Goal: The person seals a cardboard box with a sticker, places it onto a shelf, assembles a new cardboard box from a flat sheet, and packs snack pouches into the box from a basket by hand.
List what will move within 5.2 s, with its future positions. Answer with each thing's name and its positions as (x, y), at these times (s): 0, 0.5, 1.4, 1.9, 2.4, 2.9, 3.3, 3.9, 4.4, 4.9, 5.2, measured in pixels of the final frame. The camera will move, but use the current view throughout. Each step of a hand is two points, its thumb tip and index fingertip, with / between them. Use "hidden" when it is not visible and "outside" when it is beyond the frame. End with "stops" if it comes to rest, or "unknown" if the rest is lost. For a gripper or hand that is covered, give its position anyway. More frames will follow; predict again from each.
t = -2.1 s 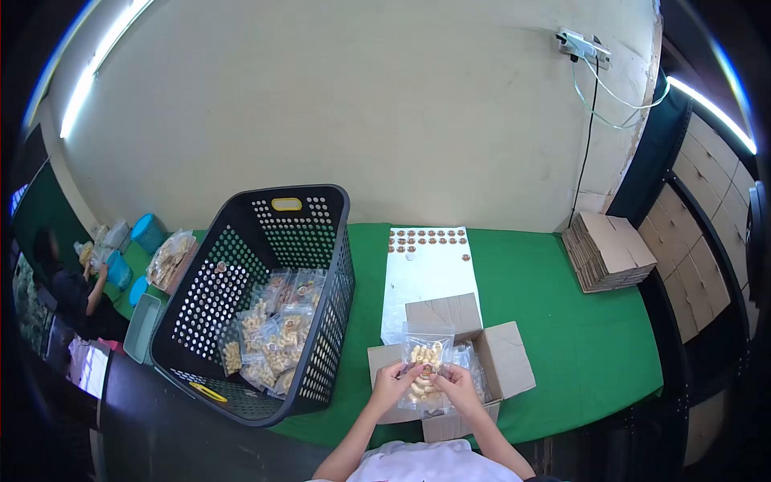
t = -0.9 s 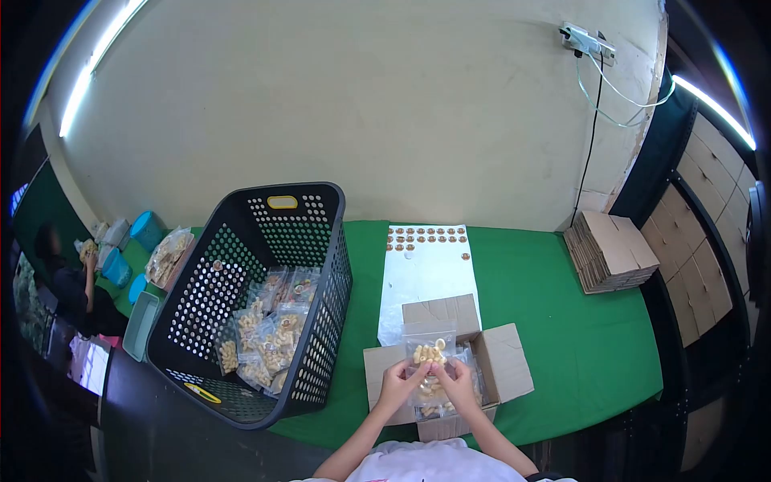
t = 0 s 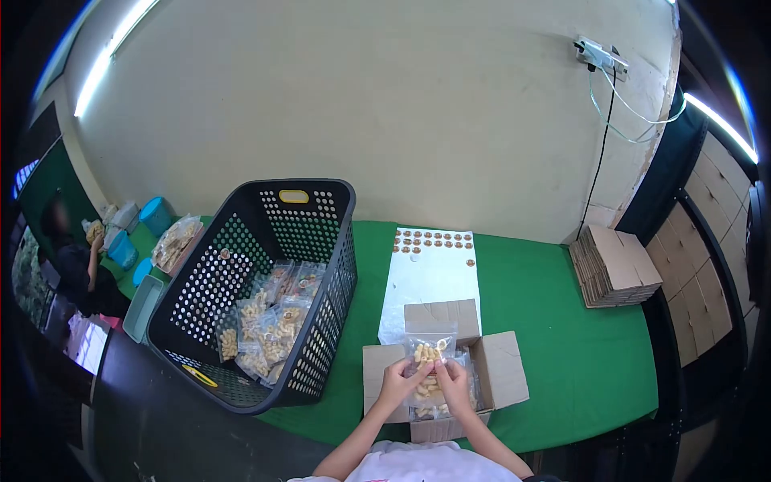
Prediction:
clear snack pouch with round label: (430, 366) (433, 368) (427, 366) (431, 366) (426, 365) (426, 364) (427, 368) (426, 367) (427, 381) (414, 379) (398, 369)
left hand: (428, 364)/(421, 372) (430, 368)/(430, 369) (420, 369)/(421, 370) (425, 371)/(424, 362) (425, 373)/(421, 363) (420, 365)/(422, 365) (420, 368)/(423, 368) (420, 369)/(420, 365) (420, 360)/(422, 352) (419, 349)/(419, 351) (408, 340)/(403, 343)

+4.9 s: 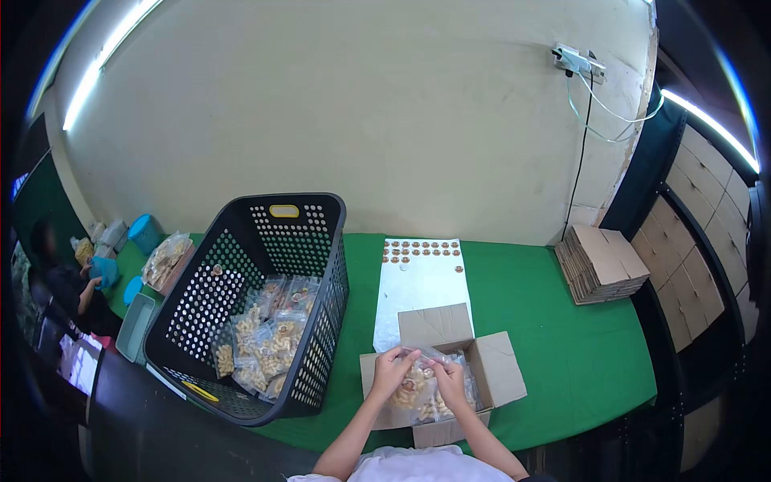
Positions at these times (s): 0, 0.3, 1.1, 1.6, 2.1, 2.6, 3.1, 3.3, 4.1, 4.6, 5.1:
clear snack pouch with round label: (413, 382) (395, 373) (396, 356) (394, 375) (375, 377) (390, 381) (415, 362) (410, 367) (439, 374) (467, 377) (458, 380)
left hand: (416, 353)/(416, 355) (405, 345)/(400, 348) (417, 374)/(419, 351) (409, 364)/(408, 364) (381, 357)/(375, 368) (390, 365)/(386, 370) (406, 396)/(395, 371) (390, 387)/(389, 379) (425, 404)/(425, 413) (464, 418)/(456, 429) (447, 402)/(440, 382)
right hand: (430, 362)/(424, 363) (422, 369)/(420, 376) (417, 368)/(415, 365) (415, 363)/(421, 356) (398, 382)/(406, 386) (415, 395)/(416, 401) (447, 373)/(438, 374) (450, 374)/(443, 372) (439, 406)/(433, 406) (475, 402)/(470, 402) (470, 393)/(476, 378)

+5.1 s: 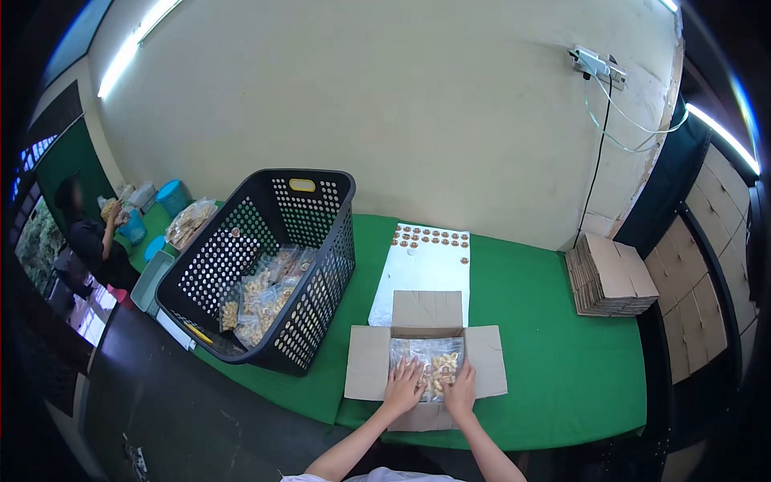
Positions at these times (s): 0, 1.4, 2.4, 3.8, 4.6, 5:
left hand: (425, 384)/(421, 363) (421, 383)/(417, 368) (361, 389)/(358, 389) (395, 374)/(398, 354) (413, 368)/(414, 342) (412, 360)/(409, 340)
right hand: (447, 379)/(456, 365) (447, 393)/(452, 376) (481, 415)/(479, 402) (454, 382)/(470, 372) (477, 305)/(479, 304) (453, 331)/(462, 318)

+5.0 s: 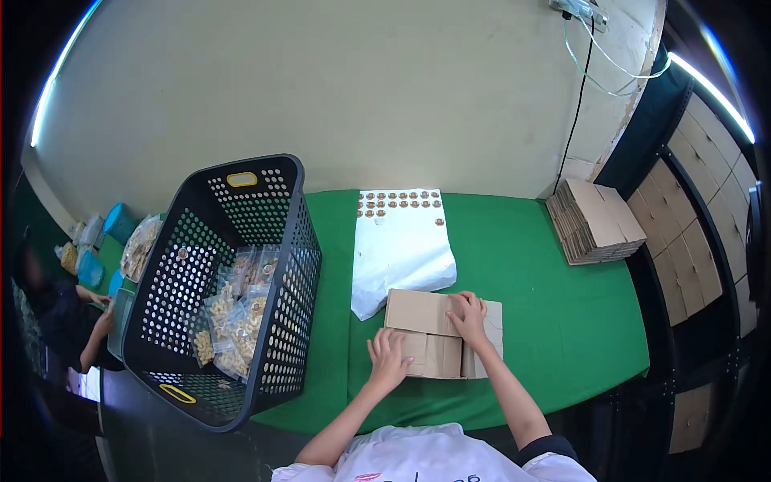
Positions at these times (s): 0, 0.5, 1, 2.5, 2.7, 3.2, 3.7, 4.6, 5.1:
brown cardboard box: (428, 336) (427, 336) (428, 337) (425, 339) (423, 339) (422, 339) (411, 359) (410, 363) (413, 355)
left hand: (412, 358)/(403, 337) (443, 350)/(444, 337) (445, 351)/(444, 339) (415, 346)/(415, 351) (429, 349)/(431, 344) (440, 357)/(436, 340) (418, 356)/(398, 325) (384, 338)/(368, 324) (386, 328)/(369, 315)
right hand: (449, 314)/(456, 298) (475, 339)/(490, 318) (487, 357)/(500, 335) (435, 362)/(466, 339) (440, 359)/(464, 337) (449, 357)/(463, 343) (445, 374)/(456, 357) (439, 342)/(454, 325) (434, 286)/(437, 285)

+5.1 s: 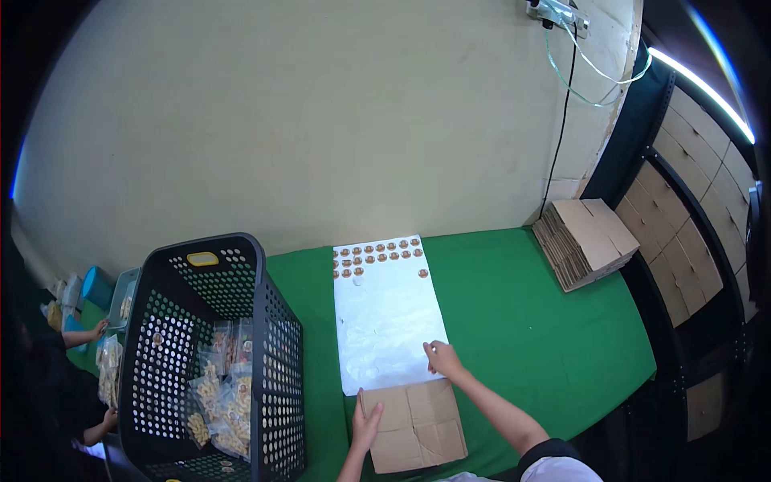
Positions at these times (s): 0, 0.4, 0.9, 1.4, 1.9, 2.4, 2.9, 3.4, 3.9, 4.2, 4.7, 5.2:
round brown sticker: (423, 272) (421, 272) (430, 288) (466, 377) (454, 432) (452, 444) (429, 434) (425, 433) (422, 428) (427, 421) (435, 414) (449, 404)
left hand: (382, 405)/(361, 391) (382, 405)/(362, 390) (381, 405)/(362, 390) (383, 404)/(360, 392) (421, 444)/(409, 424) stops
right hand: (426, 351)/(429, 347) (422, 278)/(423, 272) (424, 292)/(429, 287) (458, 378)/(462, 372) (445, 430)/(451, 425) (438, 441)/(450, 443) (421, 437)/(427, 427) (430, 430)/(430, 425) (421, 426)/(421, 424) (430, 420)/(432, 419) (436, 413)/(438, 410) (452, 404)/(455, 400)

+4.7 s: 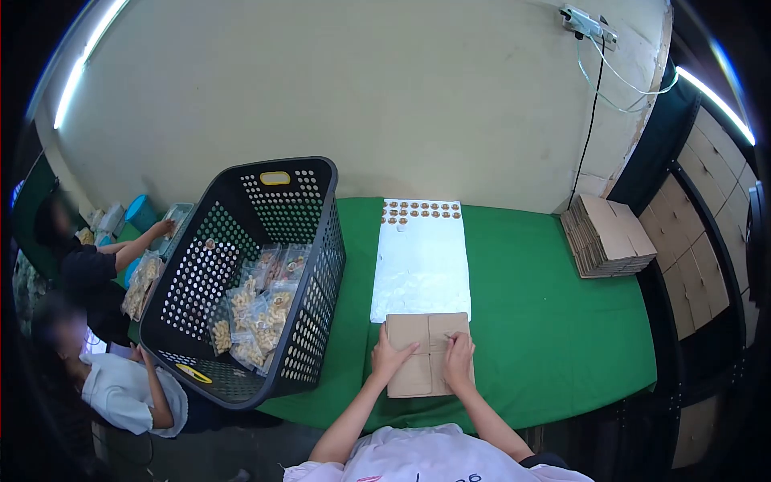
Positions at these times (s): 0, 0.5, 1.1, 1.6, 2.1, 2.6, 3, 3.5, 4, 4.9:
round brown sticker: (451, 337) (465, 330) (465, 337) (463, 339) (431, 355) stops
left hand: (419, 346)/(385, 321) (397, 339)/(377, 330) (401, 346)/(387, 331) (404, 347)/(387, 336) (422, 360)/(417, 341) (427, 367)/(428, 355) stops
right hand: (452, 339)/(454, 337) (467, 333)/(470, 330) (471, 338)/(472, 339) (465, 342)/(469, 342) (435, 356)/(438, 357) (433, 356)/(439, 358) (437, 356)/(442, 359) (434, 358)/(441, 359) (436, 356)/(442, 358) (437, 356)/(441, 352)

